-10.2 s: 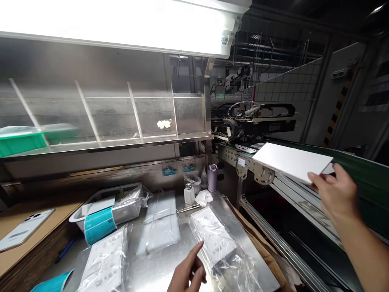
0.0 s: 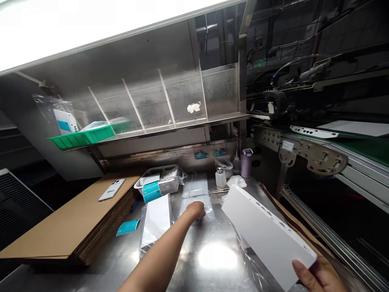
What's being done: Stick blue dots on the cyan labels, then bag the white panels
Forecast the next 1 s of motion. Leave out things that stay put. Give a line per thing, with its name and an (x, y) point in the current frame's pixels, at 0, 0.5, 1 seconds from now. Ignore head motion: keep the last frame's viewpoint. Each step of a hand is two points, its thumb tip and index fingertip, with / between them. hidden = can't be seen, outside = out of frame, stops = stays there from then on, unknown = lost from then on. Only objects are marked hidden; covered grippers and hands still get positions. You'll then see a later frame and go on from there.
left hand: (206, 214)/(203, 210) (202, 206)/(198, 203) (198, 199)/(196, 198)

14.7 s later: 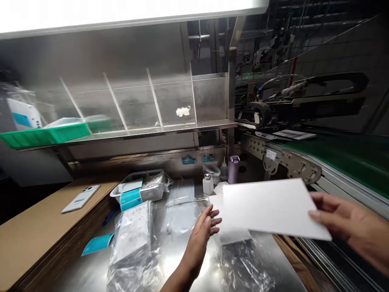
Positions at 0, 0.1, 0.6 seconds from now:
white panel with port holes: hidden (260, 228) (262, 280)
left hand: (209, 218)/(212, 207) (207, 217)/(210, 206) (222, 244)/(211, 216)

